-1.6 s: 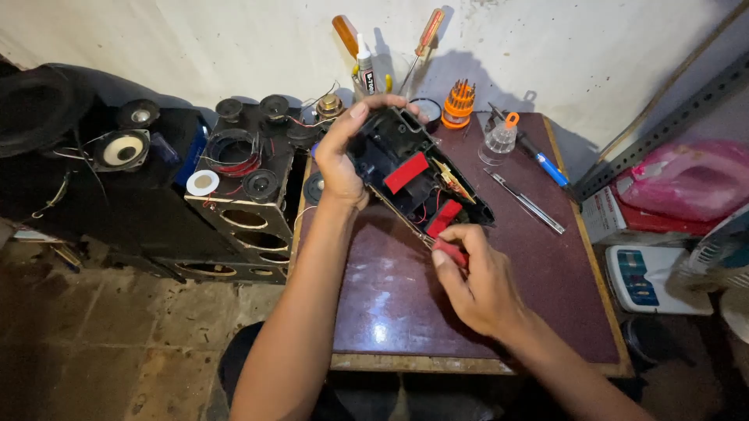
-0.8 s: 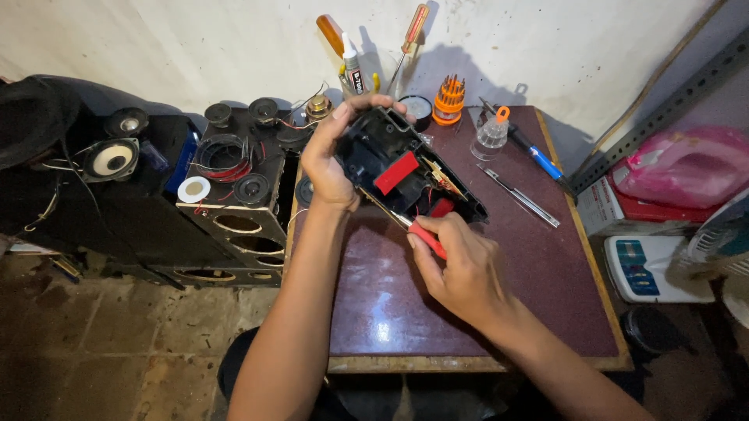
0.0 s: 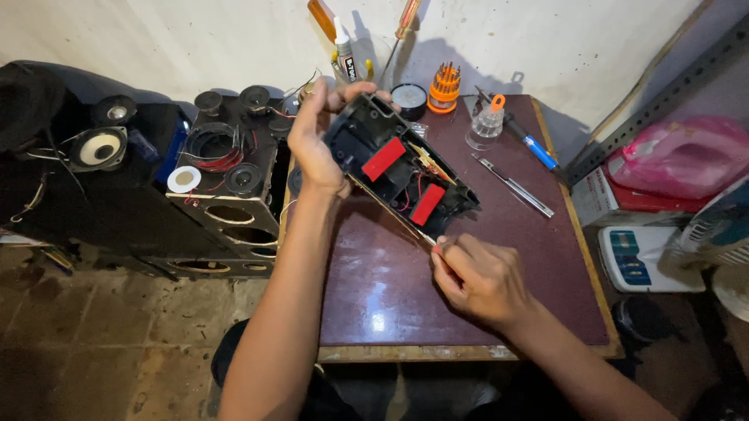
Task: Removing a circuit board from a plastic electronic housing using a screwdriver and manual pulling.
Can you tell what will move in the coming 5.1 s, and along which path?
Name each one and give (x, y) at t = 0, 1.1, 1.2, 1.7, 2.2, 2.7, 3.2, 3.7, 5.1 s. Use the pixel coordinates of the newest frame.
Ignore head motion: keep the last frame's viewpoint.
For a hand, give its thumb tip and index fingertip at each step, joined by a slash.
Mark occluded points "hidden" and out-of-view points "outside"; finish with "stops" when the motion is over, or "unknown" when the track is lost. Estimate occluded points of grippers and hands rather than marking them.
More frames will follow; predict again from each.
black plastic speaker housing with circuit boards: (396, 166) (395, 166) (395, 167) (398, 165) (399, 164) (398, 162) (413, 176) (429, 182) (435, 180)
red-handled screwdriver: (445, 258) (442, 249) (437, 248) (428, 234) (428, 232) (439, 240) (437, 247) (425, 232) (411, 211)
left hand: (316, 83)/(372, 83) (312, 85)/(370, 88) (316, 82)/(374, 89) (324, 82)/(364, 94) (324, 84)/(370, 89) (325, 86)/(370, 90) (348, 95)/(386, 97) (366, 102)/(408, 103) (366, 102)/(413, 101)
right hand: (436, 253)/(438, 251) (437, 248)/(453, 260) (434, 247)/(445, 254) (425, 234)/(440, 247) (428, 233)/(443, 248) (439, 241)/(453, 252) (440, 255)/(440, 249) (429, 239)/(427, 235) (415, 220)/(414, 213)

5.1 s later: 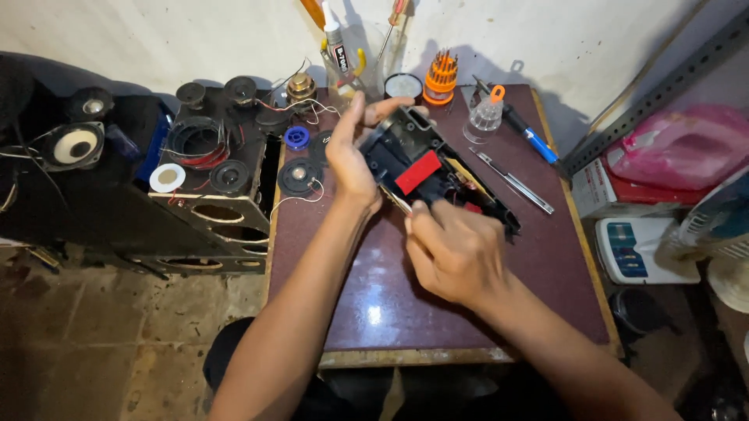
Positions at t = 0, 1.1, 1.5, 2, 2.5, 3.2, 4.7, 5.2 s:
red-handled screwdriver: (407, 210) (410, 209) (409, 215) (401, 204) (420, 223) (452, 254) (461, 262) (463, 257)
left hand: (358, 93)/(409, 91) (355, 94)/(414, 92) (341, 92)/(401, 90) (351, 94)/(411, 89) (345, 95)/(407, 94) (346, 92)/(403, 86) (353, 93)/(409, 93) (353, 93)/(408, 91)
right hand: (412, 220)/(411, 212) (415, 218)/(413, 215) (417, 225)/(413, 217) (405, 217)/(403, 205) (422, 238)/(424, 236) (456, 262)/(457, 257) (465, 269)/(467, 261) (463, 265)/(466, 261)

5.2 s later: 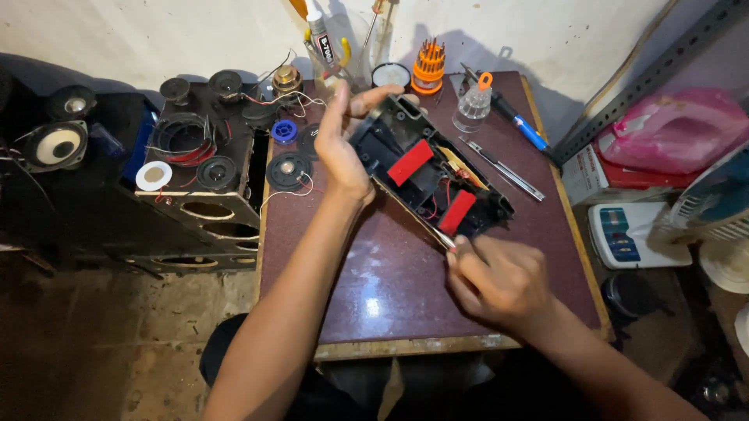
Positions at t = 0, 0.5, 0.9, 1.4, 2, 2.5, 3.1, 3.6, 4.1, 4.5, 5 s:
black plastic speaker housing with circuit boards: (425, 173) (420, 168) (422, 167) (419, 168) (419, 167) (419, 168) (415, 165) (406, 160) (403, 151) (410, 138) (419, 132)
red-handled screwdriver: (451, 244) (461, 251) (489, 264) (499, 252) (499, 242) (481, 234) (466, 238) (485, 255) (496, 272) stops
left hand: (335, 82)/(391, 79) (328, 82)/(392, 82) (326, 84)/(391, 83) (323, 84)/(391, 83) (317, 82)/(387, 83) (317, 86)/(388, 80) (307, 84)/(382, 77) (297, 81)/(370, 71) (302, 74)/(353, 68) (329, 69)/(354, 65) (386, 88)/(347, 63)
right hand: (451, 252)/(454, 248) (465, 258)/(479, 272) (473, 265)/(482, 271) (482, 249)/(489, 243) (467, 244)/(466, 239) (453, 240)/(448, 235) (450, 240)/(451, 237) (470, 260)/(479, 244) (446, 236)/(475, 169) (462, 182)/(464, 176) (484, 150)/(482, 146)

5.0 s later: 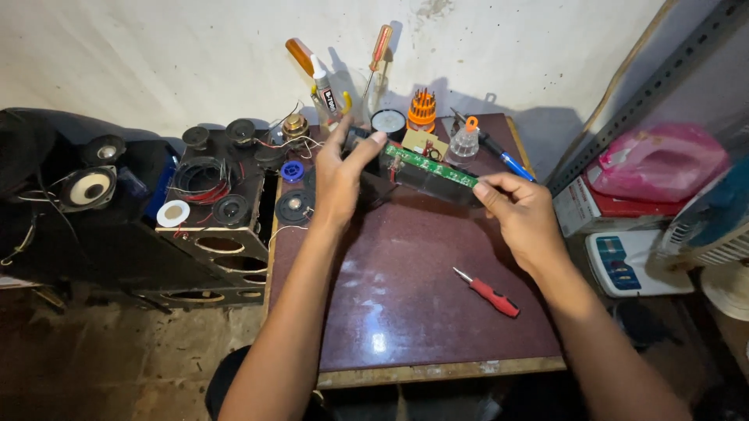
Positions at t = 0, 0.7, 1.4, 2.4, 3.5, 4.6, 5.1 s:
black plastic speaker housing with circuit boards: (414, 171) (409, 188) (407, 195) stops
left hand: (383, 134)/(349, 113) (378, 127)/(345, 110) (392, 132)/(347, 113) (408, 141)/(361, 104) (385, 134)/(367, 98) stops
right hand: (475, 185)/(472, 181) (456, 214)/(448, 222) (446, 227)/(443, 240) (434, 207)/(431, 193) stops

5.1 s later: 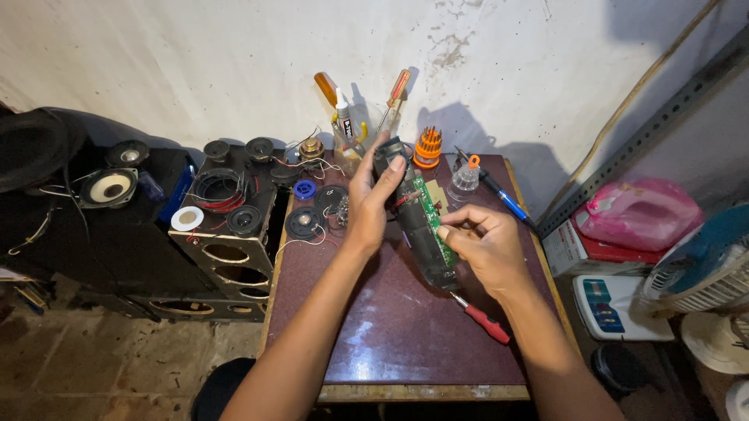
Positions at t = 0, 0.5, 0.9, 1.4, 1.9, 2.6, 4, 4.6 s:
black plastic speaker housing with circuit boards: (418, 218) (419, 217) (417, 217) (417, 215) (416, 199) (420, 217) (437, 225) (433, 227)
left hand: (403, 160)/(388, 129) (404, 162)/(389, 130) (403, 162)/(389, 131) (403, 158)/(386, 126) (401, 140)/(389, 111) (402, 156)/(389, 131) (413, 164)/(399, 137) (418, 167)/(405, 140)

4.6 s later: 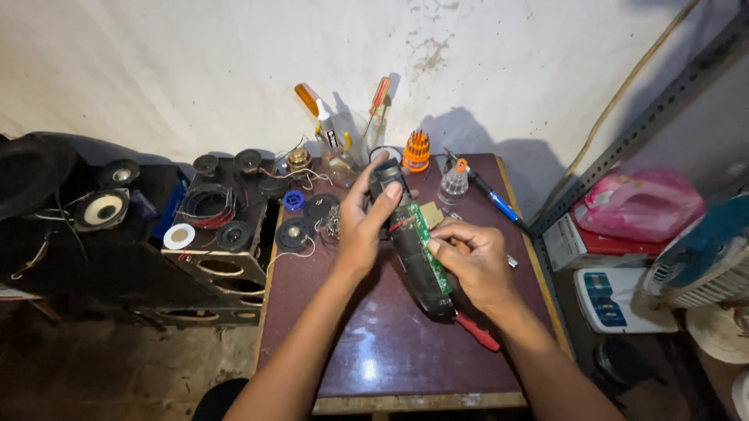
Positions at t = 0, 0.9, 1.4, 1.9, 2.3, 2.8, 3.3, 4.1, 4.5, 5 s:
left hand: (394, 187)/(383, 156) (393, 183)/(380, 153) (396, 186)/(384, 154) (396, 184)/(383, 153) (395, 185)/(384, 154) (389, 181)/(379, 152) (413, 222)/(375, 148) (415, 225)/(379, 150) (416, 225)/(381, 150) (411, 221)/(375, 147)
right hand: (427, 242)/(425, 241) (427, 242)/(424, 241) (426, 243)/(425, 240) (426, 241)/(426, 240) (427, 243)/(424, 241) (433, 267)/(425, 243) (430, 258)/(423, 234) stops

